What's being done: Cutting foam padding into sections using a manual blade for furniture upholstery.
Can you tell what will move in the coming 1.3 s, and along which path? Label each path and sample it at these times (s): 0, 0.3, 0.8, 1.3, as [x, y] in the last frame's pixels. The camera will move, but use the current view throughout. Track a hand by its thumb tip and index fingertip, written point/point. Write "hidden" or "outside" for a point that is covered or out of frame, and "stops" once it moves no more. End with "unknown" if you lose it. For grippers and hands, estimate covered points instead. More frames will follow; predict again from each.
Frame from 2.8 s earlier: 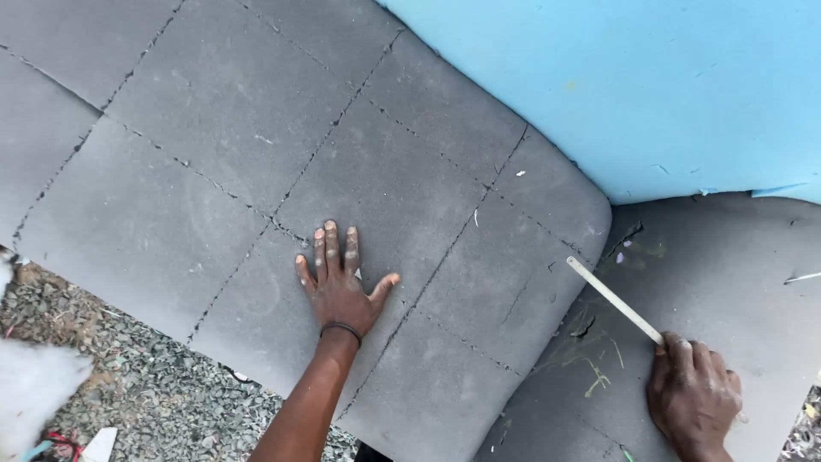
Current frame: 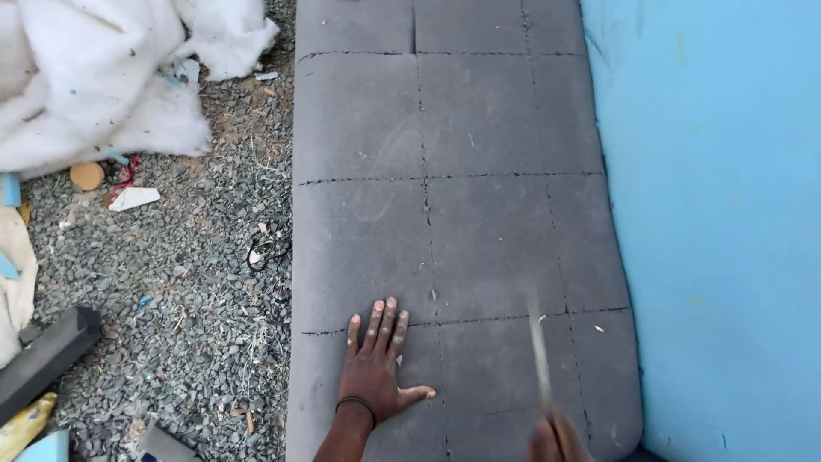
thin metal hacksaw blade: [539, 353] [442, 158] [424, 107] [425, 64]
left hand: [439, 391]/[405, 309] [440, 388]/[404, 307] [434, 373]/[400, 303] [400, 336]/[401, 302]
right hand: [513, 409]/[532, 379] [452, 220]/[450, 181] [435, 156]/[432, 129] [439, 109]/[436, 86]

